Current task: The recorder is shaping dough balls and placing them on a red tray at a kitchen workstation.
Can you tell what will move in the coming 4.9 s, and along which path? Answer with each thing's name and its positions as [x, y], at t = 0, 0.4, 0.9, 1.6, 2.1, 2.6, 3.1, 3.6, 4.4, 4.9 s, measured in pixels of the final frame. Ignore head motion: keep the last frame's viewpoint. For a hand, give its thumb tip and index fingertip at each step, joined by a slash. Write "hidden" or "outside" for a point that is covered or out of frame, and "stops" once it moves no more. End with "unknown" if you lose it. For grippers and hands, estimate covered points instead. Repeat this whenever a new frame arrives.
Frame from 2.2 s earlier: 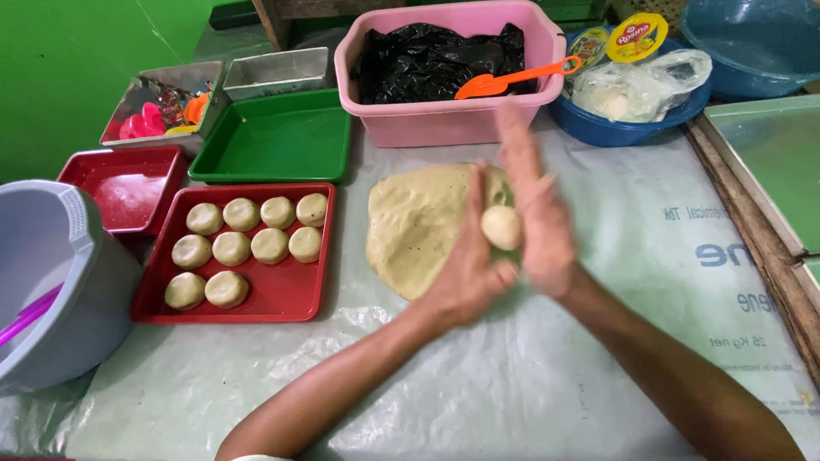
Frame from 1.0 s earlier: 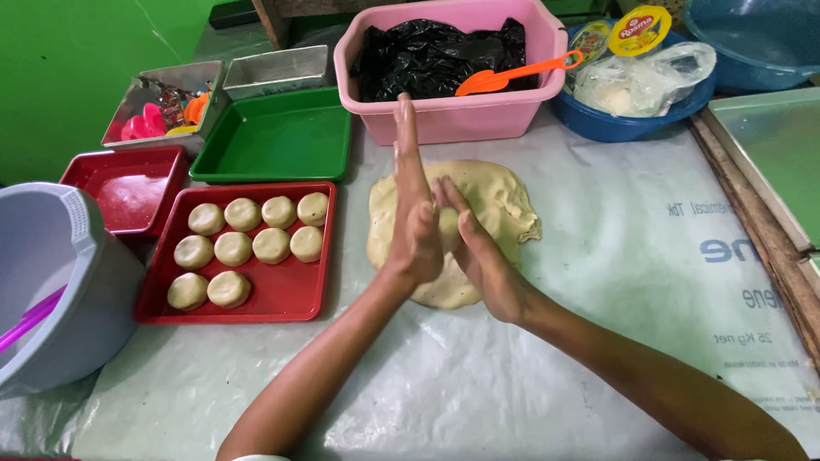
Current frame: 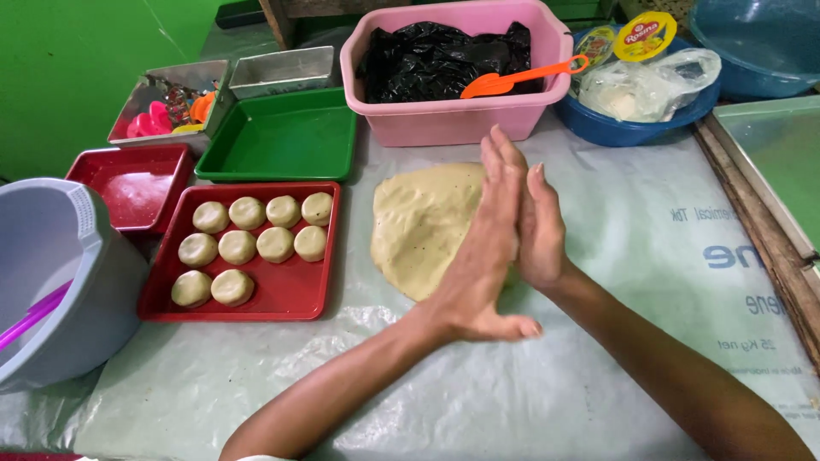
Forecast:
small pale dough ball: [447, 233] [448, 235] [458, 235] [472, 235] [493, 228] [450, 198] [462, 202] [468, 217] [467, 226] [465, 229]
left hand: [531, 337]/[507, 158] [433, 216]/[395, 122] [475, 228]/[442, 130] [469, 267]/[450, 139] [510, 230]/[471, 153] [473, 193]/[429, 153] [477, 206]/[443, 157] [475, 210]/[452, 164] [473, 233]/[447, 162] [470, 218]/[447, 164]
right hand: [533, 171]/[494, 130] [482, 217]/[440, 169] [494, 202]/[445, 185] [489, 195]/[453, 164] [532, 180]/[485, 126] [461, 226]/[445, 173] [446, 227]/[447, 182] [441, 236]/[437, 202] [443, 246]/[438, 216] [438, 251]/[437, 217]

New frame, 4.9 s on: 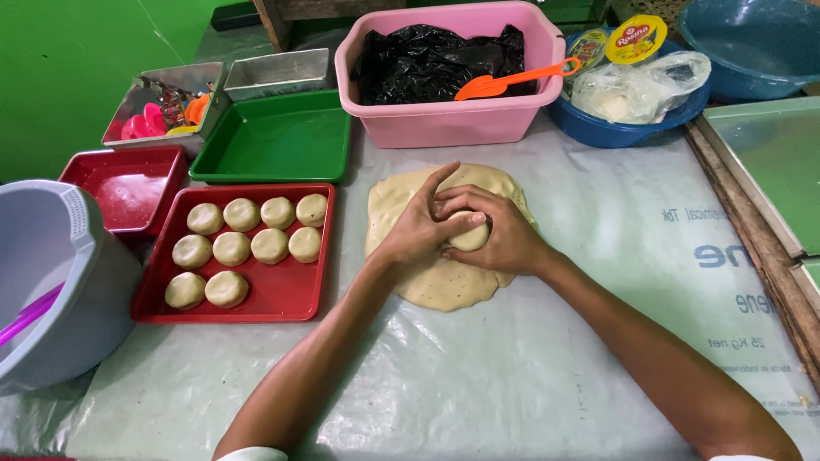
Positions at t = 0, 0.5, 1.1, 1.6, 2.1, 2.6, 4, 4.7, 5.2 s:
small pale dough ball: [468, 230] [469, 221] [474, 220] [453, 212] [449, 211] [450, 213] stops
left hand: [473, 220]/[450, 166] [480, 230]/[450, 166] [470, 210]/[458, 177] [469, 204]/[464, 174] [481, 228]/[458, 169] stops
right hand: [441, 252]/[441, 219] [448, 238]/[444, 204] [450, 230]/[450, 211] [443, 235]/[446, 198] [454, 217]/[445, 202] [461, 219]/[436, 199] [450, 221]/[437, 206] stops

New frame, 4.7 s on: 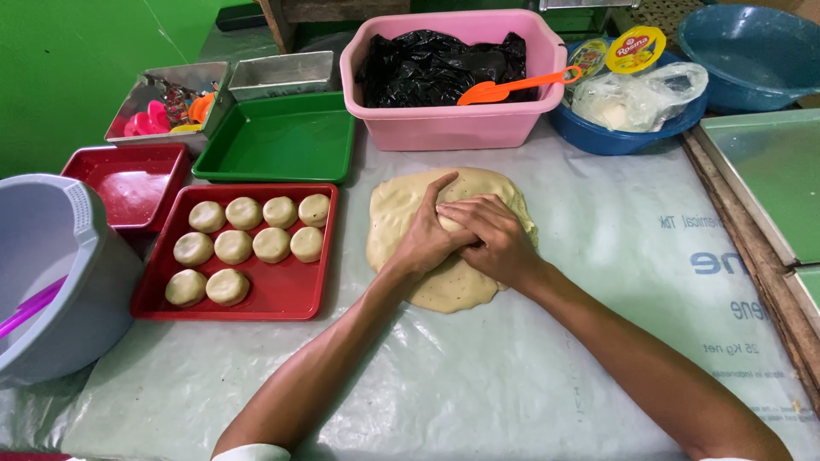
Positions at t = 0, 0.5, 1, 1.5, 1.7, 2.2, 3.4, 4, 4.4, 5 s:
small pale dough ball: [454, 222] [454, 221] [453, 220] [453, 218] [455, 218] [455, 227] [460, 207] [469, 223] [476, 226] [461, 220]
left hand: [484, 234]/[453, 173] [483, 240]/[457, 173] [477, 235]/[453, 172] [483, 233]/[454, 172] [476, 234]/[442, 168] [453, 195]/[444, 169] [460, 201]/[459, 194] [486, 240]/[461, 195] [477, 219]/[456, 191] [490, 239]/[473, 187]
right hand: [446, 227]/[439, 212] [448, 223]/[442, 213] [447, 221]/[441, 206] [461, 224]/[443, 204] [467, 219]/[445, 200] [453, 225]/[455, 202] [451, 236]/[453, 182] [452, 229]/[449, 192] [459, 227]/[454, 213] [458, 240]/[449, 202]

